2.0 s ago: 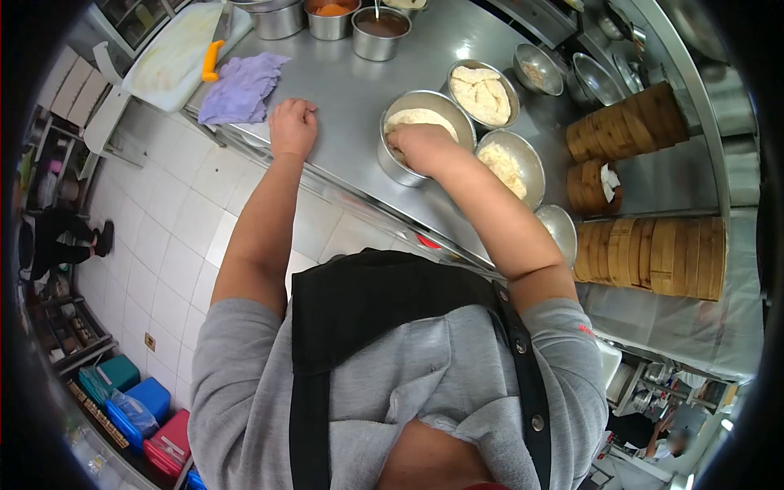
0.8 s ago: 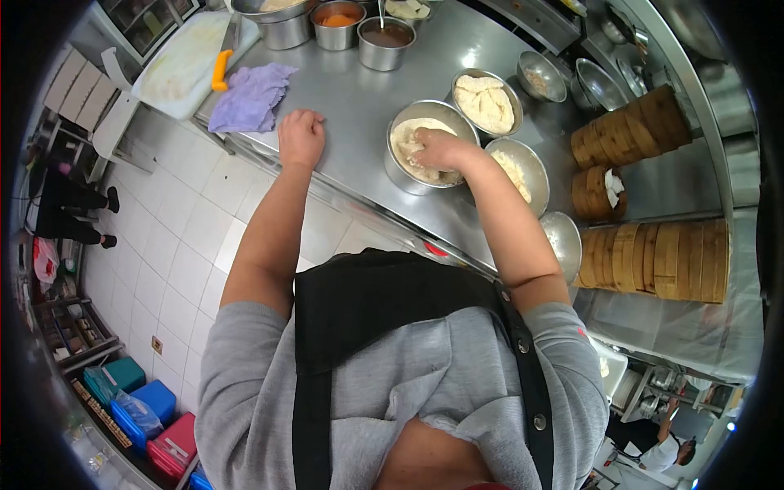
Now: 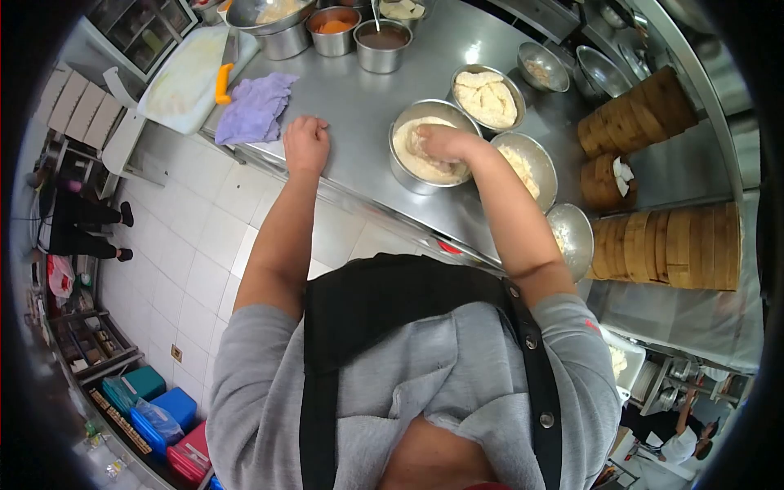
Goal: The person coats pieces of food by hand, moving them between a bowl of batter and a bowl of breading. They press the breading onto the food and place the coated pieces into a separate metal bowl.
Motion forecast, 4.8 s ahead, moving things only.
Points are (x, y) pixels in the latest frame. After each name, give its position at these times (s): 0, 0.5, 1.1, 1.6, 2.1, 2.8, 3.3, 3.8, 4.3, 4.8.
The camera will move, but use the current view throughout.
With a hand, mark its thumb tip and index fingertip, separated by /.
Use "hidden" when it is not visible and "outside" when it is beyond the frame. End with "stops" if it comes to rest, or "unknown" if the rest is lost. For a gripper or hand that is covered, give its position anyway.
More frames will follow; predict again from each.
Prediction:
right hand: (425, 149)/(418, 133) (420, 157)/(421, 131) (427, 151)/(421, 136) (423, 156)/(427, 138) (436, 138)/(436, 117) (424, 142)/(415, 128) (426, 161)/(432, 133) (430, 141)/(427, 120) (426, 139)/(418, 123) (430, 159)/(431, 134)

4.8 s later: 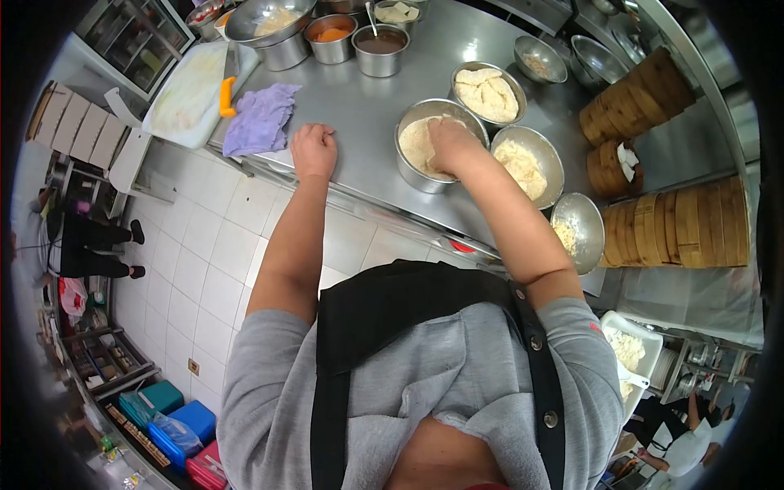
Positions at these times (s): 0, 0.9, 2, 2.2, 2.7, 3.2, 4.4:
right hand: (436, 157)/(435, 133) (435, 156)/(425, 144) (443, 146)/(437, 122) (435, 138)/(431, 119) (435, 137)/(427, 123) (439, 149)/(440, 122) (436, 140)/(433, 124)

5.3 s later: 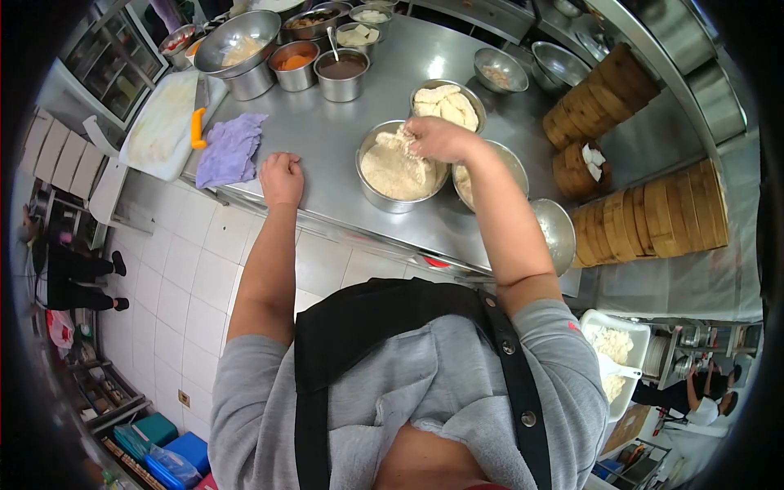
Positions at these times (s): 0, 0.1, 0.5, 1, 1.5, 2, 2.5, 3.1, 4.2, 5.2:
pale coated meat cutlet: (396, 141) (409, 123) (431, 101) (434, 105) (448, 111) stops
pale coated meat cutlet: hidden hidden hidden hidden hidden (476, 176) (475, 179) (471, 174) (502, 173) (487, 180)
right hand: (408, 154)/(402, 134) (420, 133)/(413, 115) (452, 106)/(438, 89) (457, 107)/(441, 97) (501, 131)/(488, 111) (490, 201)/(480, 172) (489, 190)/(485, 162) (480, 193)/(482, 178) (509, 172)/(503, 163) (496, 187)/(494, 172)

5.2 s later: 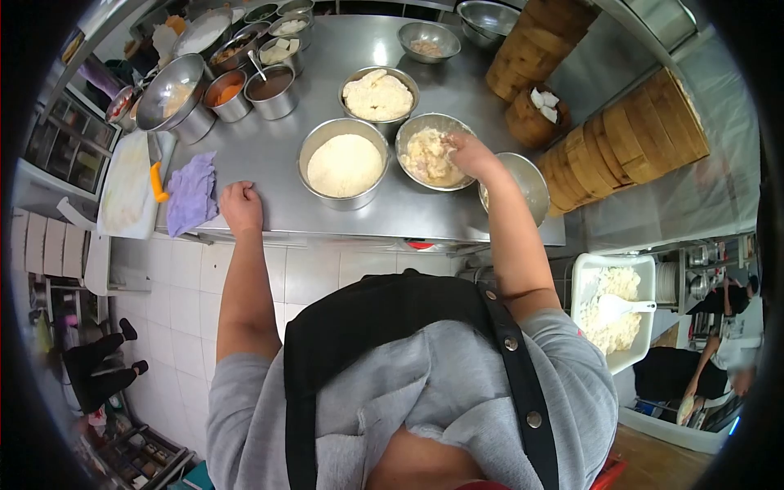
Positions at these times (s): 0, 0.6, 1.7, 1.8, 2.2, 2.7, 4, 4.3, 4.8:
pale coated meat cutlet: (437, 152) (429, 152) (437, 141) (447, 136) (442, 139) (435, 151) (444, 139) (442, 143) (445, 134)
right hand: (448, 157)/(443, 142) (440, 150)/(431, 124) (448, 140)/(449, 128) (459, 133)/(454, 125) (454, 134)/(449, 127) (454, 133)/(449, 115) (448, 128)/(438, 131) (447, 143)/(437, 135) (449, 148)/(442, 126)

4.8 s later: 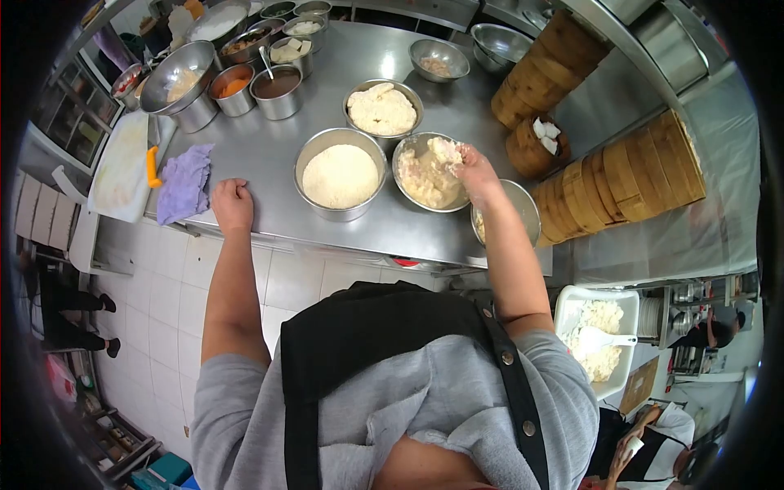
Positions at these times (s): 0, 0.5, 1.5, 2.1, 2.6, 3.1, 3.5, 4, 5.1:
pale coated meat cutlet: (445, 156) (425, 166) (442, 163) (453, 159) (438, 171) (429, 173) (452, 166) (432, 175) (458, 158)
right hand: (447, 170)/(442, 148) (439, 182)/(433, 154) (449, 159)/(443, 152) (455, 156)/(456, 143) (462, 181)/(447, 173) (434, 179)/(437, 160) (461, 158)/(459, 143) (451, 175)/(442, 160) (464, 151)/(456, 139)

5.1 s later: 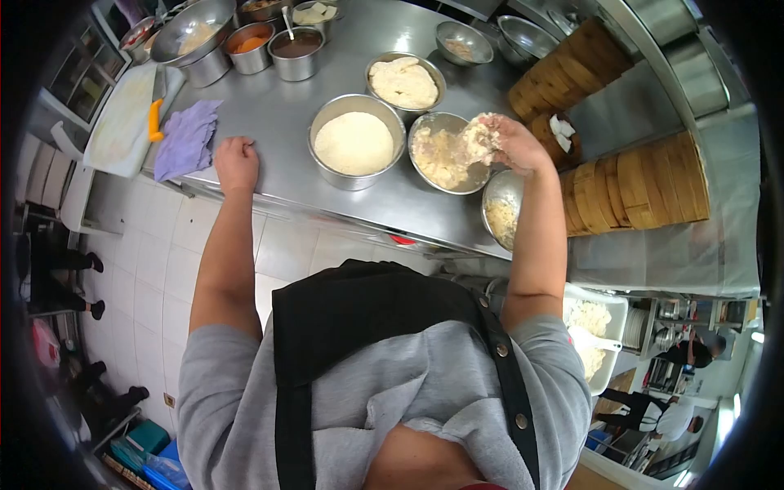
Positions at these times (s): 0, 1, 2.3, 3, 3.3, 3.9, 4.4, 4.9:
pale coated meat cutlet: (477, 141) (489, 122) (352, 147) (348, 149) (352, 121) (347, 135) (348, 142) (341, 136)
right hand: (484, 134)/(477, 122) (507, 123)/(498, 103) (357, 137)/(353, 128) (355, 145)/(348, 129) (361, 126)/(348, 110) (349, 130)/(341, 128) (354, 130)/(343, 131) (353, 136)/(355, 119)

